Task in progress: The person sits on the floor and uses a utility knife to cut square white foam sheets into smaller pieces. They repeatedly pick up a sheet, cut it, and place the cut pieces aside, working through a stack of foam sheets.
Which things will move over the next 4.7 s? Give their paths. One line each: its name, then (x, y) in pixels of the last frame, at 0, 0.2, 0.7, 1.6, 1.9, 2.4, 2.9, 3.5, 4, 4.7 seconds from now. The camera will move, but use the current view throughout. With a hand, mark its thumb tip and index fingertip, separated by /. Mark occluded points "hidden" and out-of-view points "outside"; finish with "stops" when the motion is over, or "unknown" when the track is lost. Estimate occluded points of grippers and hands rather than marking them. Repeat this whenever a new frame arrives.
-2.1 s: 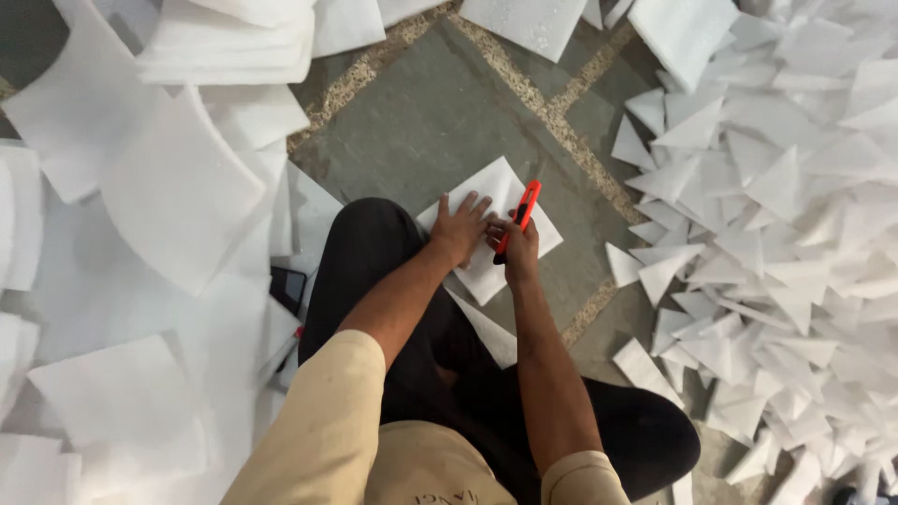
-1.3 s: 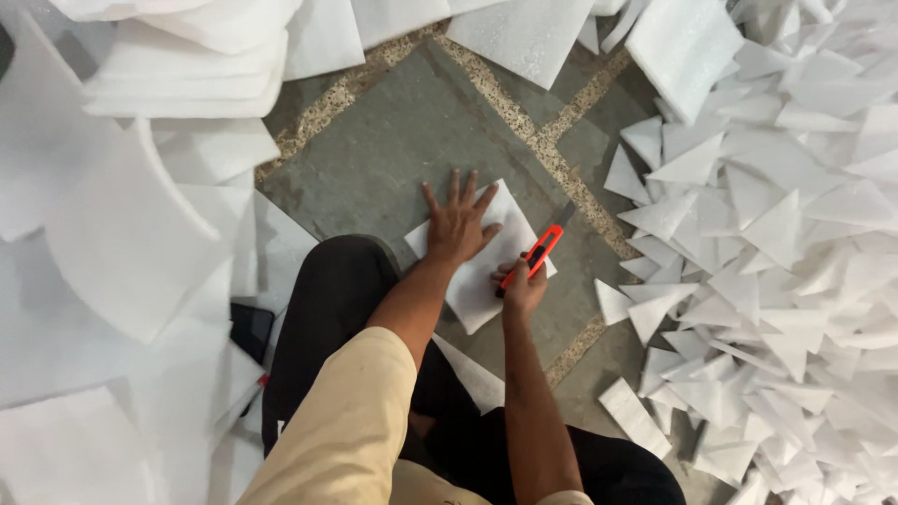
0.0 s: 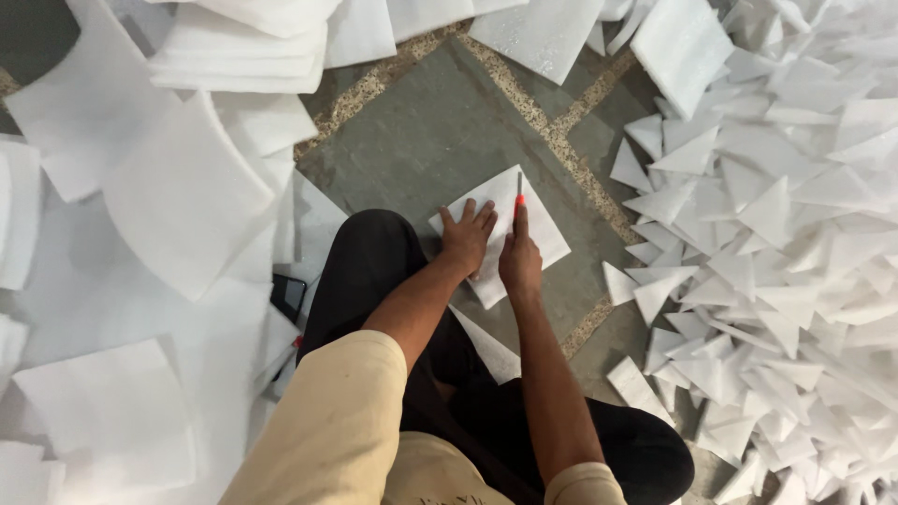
orange utility knife: (521, 206) (520, 196) (517, 201) (524, 315) (520, 273) (543, 244) (519, 189) (512, 281) (516, 309) (540, 240)
white foam sheet: (500, 236) (501, 237) (502, 237) (505, 242) (506, 241) (513, 240) (511, 233) stops
left hand: (470, 278)/(495, 212) (471, 281)/(495, 212) (477, 282)/(498, 211) (482, 248)/(486, 235) (487, 258)/(504, 211) (487, 273)/(503, 211) (485, 267)/(501, 197) (486, 266)/(501, 198) (495, 257)/(491, 202) (491, 261)/(504, 201)
right hand: (509, 236)/(526, 204) (510, 225)/(525, 193) (514, 227)/(521, 200) (514, 342)/(533, 311) (510, 290)/(535, 265) (531, 264)/(553, 240) (513, 221)/(524, 187) (511, 308)/(515, 277) (512, 345)/(527, 309) (527, 265)/(551, 241)

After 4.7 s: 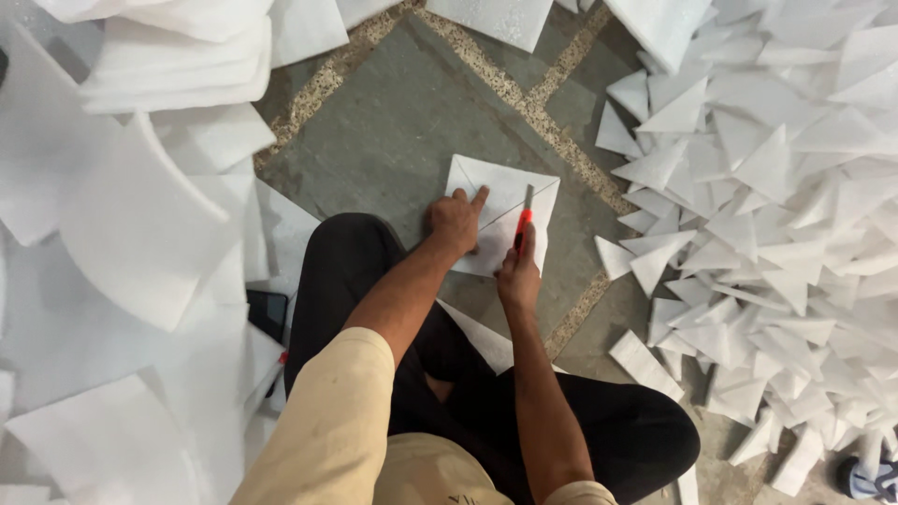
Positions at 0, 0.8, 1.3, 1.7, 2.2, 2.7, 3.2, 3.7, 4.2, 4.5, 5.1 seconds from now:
orange utility knife: (523, 223) (503, 200) (495, 345) (503, 319) (523, 170) (535, 180) (498, 180) (493, 175) (490, 325) (579, 306) (602, 332)
white foam sheet: (498, 217) (502, 217) (498, 213) (499, 208) (503, 214) (500, 212) (500, 210) (497, 209) (496, 213) (495, 216) (502, 264)
left hand: (474, 250)/(482, 186) (475, 246)/(483, 186) (478, 237)/(475, 195) (469, 245)/(484, 196) (471, 243)/(488, 193) (472, 249)/(489, 184) (472, 222)/(484, 184) (468, 245)/(483, 183) (469, 252)/(485, 185) (465, 251)/(486, 206) (477, 242)/(447, 202)
right hand: (512, 249)/(534, 223) (500, 238)/(511, 200) (486, 360)/(498, 319) (493, 321)/(511, 285) (515, 200)/(533, 171) (527, 200)/(548, 177) (498, 227)/(508, 191) (497, 218)/(508, 181) (490, 351)/(499, 311) (543, 299)/(578, 271) (528, 277)/(537, 275)

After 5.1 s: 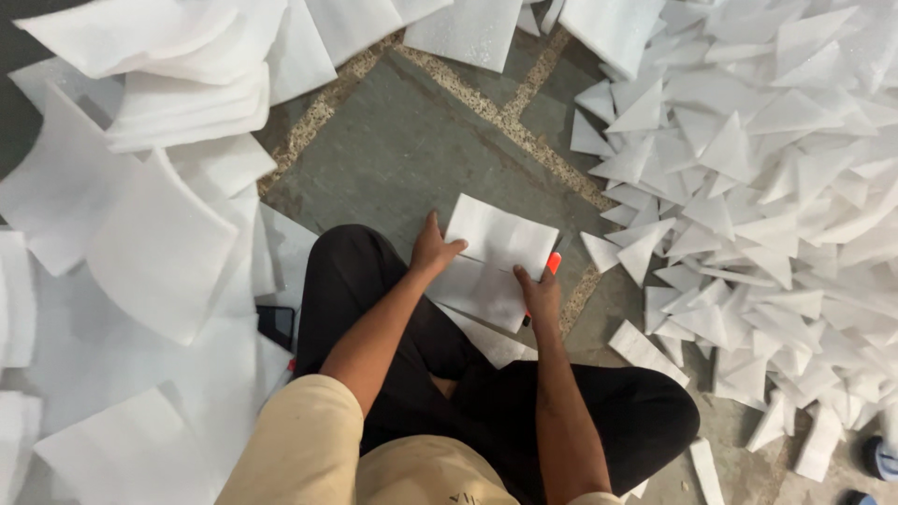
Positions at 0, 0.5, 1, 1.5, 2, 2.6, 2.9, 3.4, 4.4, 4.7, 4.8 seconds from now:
white foam sheet: (492, 262) (462, 240) (512, 280) (492, 289) (513, 275) (553, 255) (488, 266) (487, 280) (487, 273) (496, 272) (539, 284)
left hand: (466, 243)/(434, 211) (450, 232)/(453, 233) (466, 256)/(472, 245) (470, 262)/(478, 255) (492, 299)/(497, 265) (465, 245)/(452, 232) (461, 242)/(466, 231) (484, 286)/(485, 244) (466, 242)/(488, 259) (462, 243)/(479, 253) (439, 221)/(455, 223)
right hand: (517, 270)/(528, 270) (563, 266)/(566, 263) (522, 292)/(525, 282) (496, 291)/(499, 269) (514, 278)/(520, 262) (543, 281)/(547, 269) (498, 288)/(501, 276) (492, 292)/(510, 267) (507, 288)/(498, 276) (532, 284)/(510, 275) (572, 286)/(545, 270)

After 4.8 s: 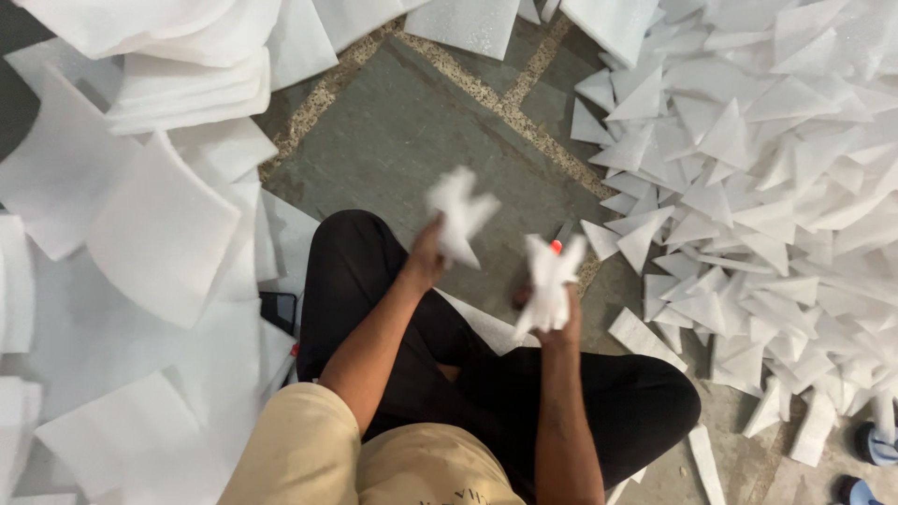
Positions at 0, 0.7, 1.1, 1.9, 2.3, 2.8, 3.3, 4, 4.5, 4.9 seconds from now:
orange utility knife: (556, 250) (556, 250) (556, 250) (551, 273) (535, 276) (531, 274) (602, 285) (615, 279) (561, 260) (518, 259)
white foam sheet: (544, 281) (504, 275) hidden hidden hidden hidden hidden hidden hidden hidden
white foam sheet: (161, 229) (161, 229) (161, 229) (161, 229) (161, 229) (204, 270) (522, 257) (507, 260) (458, 195) (442, 199)
left hand: (446, 216)/(461, 219) (484, 262)/(492, 256) (480, 227)/(481, 218) (302, 222)/(269, 188) (311, 278)/(281, 238) (269, 249)/(250, 223) (473, 212)/(469, 215) (451, 220)/(439, 205) (414, 193)/(405, 187) (428, 209)/(426, 170)
right hand: (577, 283)/(551, 267) (498, 289)/(518, 263) outside (531, 287)/(558, 269) (534, 274)/(550, 259) (536, 273)/(550, 253) (575, 275)/(579, 272) (579, 252)/(582, 252) (546, 234)/(561, 225) (524, 254)/(528, 242)

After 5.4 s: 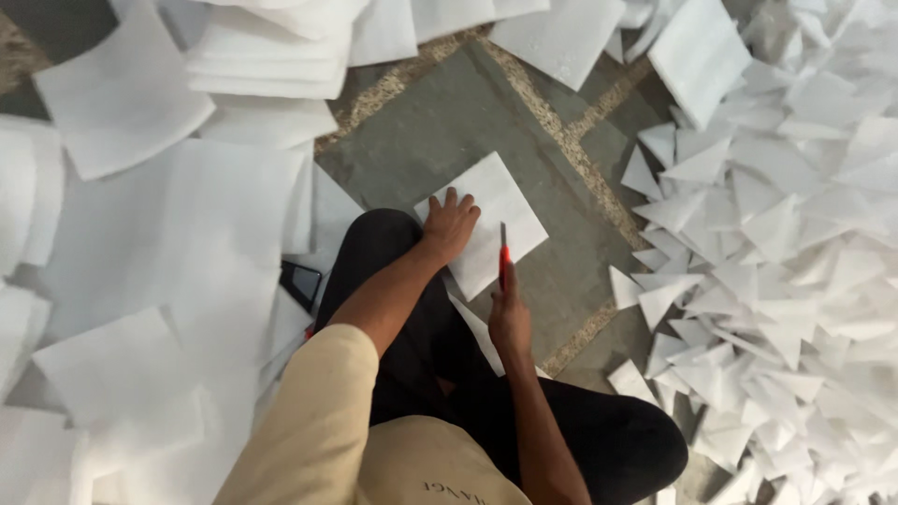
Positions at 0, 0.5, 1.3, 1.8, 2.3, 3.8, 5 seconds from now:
orange utility knife: (505, 262) (499, 178) (485, 327) (500, 285) (508, 186) (508, 210) (500, 292)
white foam sheet: (481, 226) (488, 222) (486, 216) (495, 222) stops
left hand: (466, 225)/(472, 210) (463, 224)/(473, 192) (460, 248)/(475, 190) (463, 238)/(483, 200) (469, 255)/(479, 199) (473, 259)/(482, 203) (467, 250)/(482, 217)
right hand: (499, 293)/(515, 262) (494, 208)/(502, 177) (485, 359)/(492, 324) (499, 316)/(509, 283) (503, 211)/(513, 183) (503, 237)/(514, 208) (494, 325)/(507, 294)

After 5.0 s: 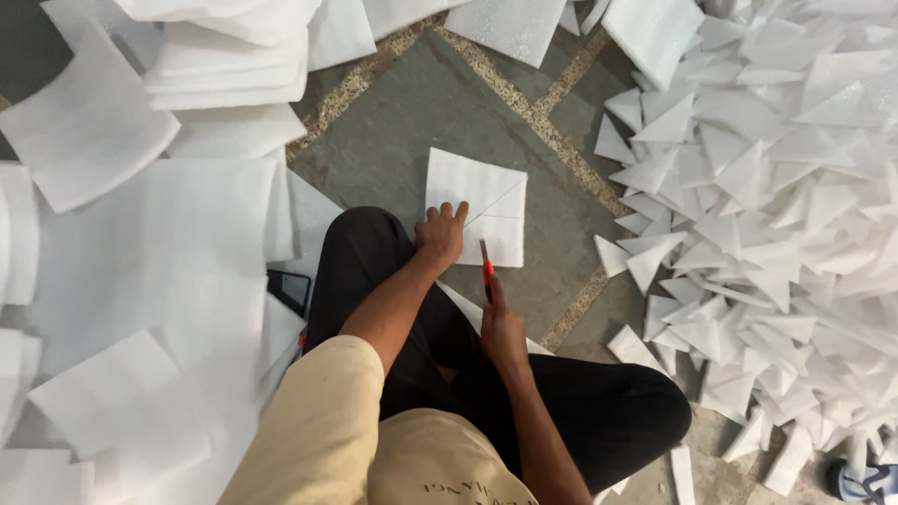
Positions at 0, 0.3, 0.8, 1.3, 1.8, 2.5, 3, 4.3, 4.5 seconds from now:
orange utility knife: (488, 275) (471, 173) (457, 149) (521, 315) (577, 321) (628, 348) stops
white foam sheet: (474, 208) (473, 206) (477, 210) (480, 225) (494, 253) (508, 245) (485, 274) (449, 255) (483, 310)
left hand: (453, 240)/(462, 206) (454, 236)/(464, 194) (456, 234)/(465, 197) (457, 240)/(472, 212) (466, 244)/(458, 206) (513, 257)/(500, 233) (484, 259)/(482, 235) (458, 262)/(445, 228) (491, 311)/(484, 268)
right hand: (488, 307)/(497, 275) (482, 236)/(491, 205) (480, 219)/(488, 191) (512, 324)/(535, 295) (515, 281)/(543, 270) (525, 282)/(505, 262) (492, 295)/(491, 283) (511, 299)/(540, 274) (472, 325)/(504, 283)

